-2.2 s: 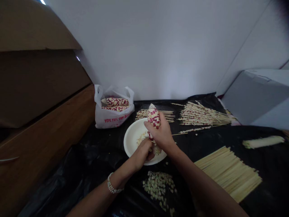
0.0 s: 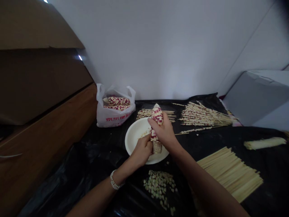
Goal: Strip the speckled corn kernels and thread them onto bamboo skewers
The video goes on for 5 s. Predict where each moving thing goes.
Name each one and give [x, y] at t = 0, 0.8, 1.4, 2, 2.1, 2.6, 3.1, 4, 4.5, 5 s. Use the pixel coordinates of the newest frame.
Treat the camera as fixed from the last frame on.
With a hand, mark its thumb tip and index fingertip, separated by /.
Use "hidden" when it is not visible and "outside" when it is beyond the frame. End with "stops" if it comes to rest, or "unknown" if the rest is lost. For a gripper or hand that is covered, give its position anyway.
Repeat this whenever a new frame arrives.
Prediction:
purple and white speckled corn cob: [157, 128] [161, 122] [160, 122] [162, 121] [162, 121] [160, 124] [159, 125] stops
left hand: [152, 144]/[156, 144] [156, 133]/[158, 138] [154, 134]/[158, 139] [155, 133]/[157, 137] [154, 129]/[157, 136] [154, 133]/[150, 142] [153, 144]/[153, 142] [154, 139]/[156, 141] [153, 145]/[155, 141] [152, 143]/[154, 142]
right hand: [150, 119]/[155, 116] [158, 112]/[160, 107] [154, 115]/[158, 110] [156, 113]/[160, 110] [157, 112]/[160, 110] [154, 114]/[157, 113] [152, 117]/[156, 115] [153, 116]/[156, 116] [153, 116]/[157, 116] [150, 119]/[154, 117]

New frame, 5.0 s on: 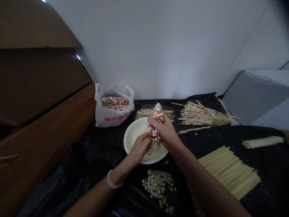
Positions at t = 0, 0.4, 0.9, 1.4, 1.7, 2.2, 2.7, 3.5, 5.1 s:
left hand: [151, 142]/[152, 142] [150, 142]/[153, 142] [153, 138]/[152, 141] [151, 138]/[150, 141] [155, 132]/[153, 141] [156, 137]/[152, 141] [158, 140]/[157, 140] [153, 131]/[150, 140] [156, 137]/[156, 139]
right hand: [149, 119]/[153, 117] [150, 116]/[154, 117] [153, 114]/[157, 114] [151, 116]/[155, 115] [155, 114]/[160, 113] [151, 116]/[157, 116] [152, 116]/[158, 116] [151, 118]/[153, 112] [150, 117]/[153, 113]

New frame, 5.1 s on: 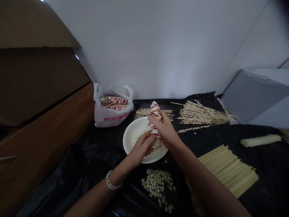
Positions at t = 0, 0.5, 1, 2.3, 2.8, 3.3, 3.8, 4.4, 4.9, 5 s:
left hand: [155, 136]/[155, 139] [154, 136]/[154, 140] [154, 143]/[153, 139] [154, 138]/[155, 136] [152, 139]/[156, 135] [153, 142]/[156, 139] stops

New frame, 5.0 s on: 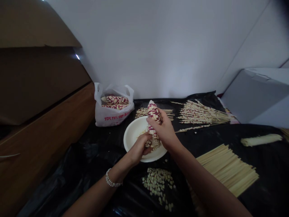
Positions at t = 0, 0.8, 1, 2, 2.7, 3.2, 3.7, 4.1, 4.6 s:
right hand: [148, 119]/[153, 108] [147, 121]/[153, 108] [148, 119]/[154, 108] [144, 123]/[152, 109] [149, 119]/[149, 114] [147, 118]/[150, 111] [148, 118]/[151, 112] [146, 120]/[151, 111] [147, 119]/[150, 113]

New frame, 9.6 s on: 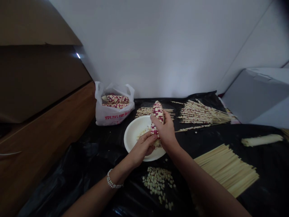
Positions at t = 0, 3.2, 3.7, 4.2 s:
left hand: [159, 135]/[158, 138] [154, 143]/[156, 139] [159, 136]/[159, 139] [153, 137]/[153, 139]

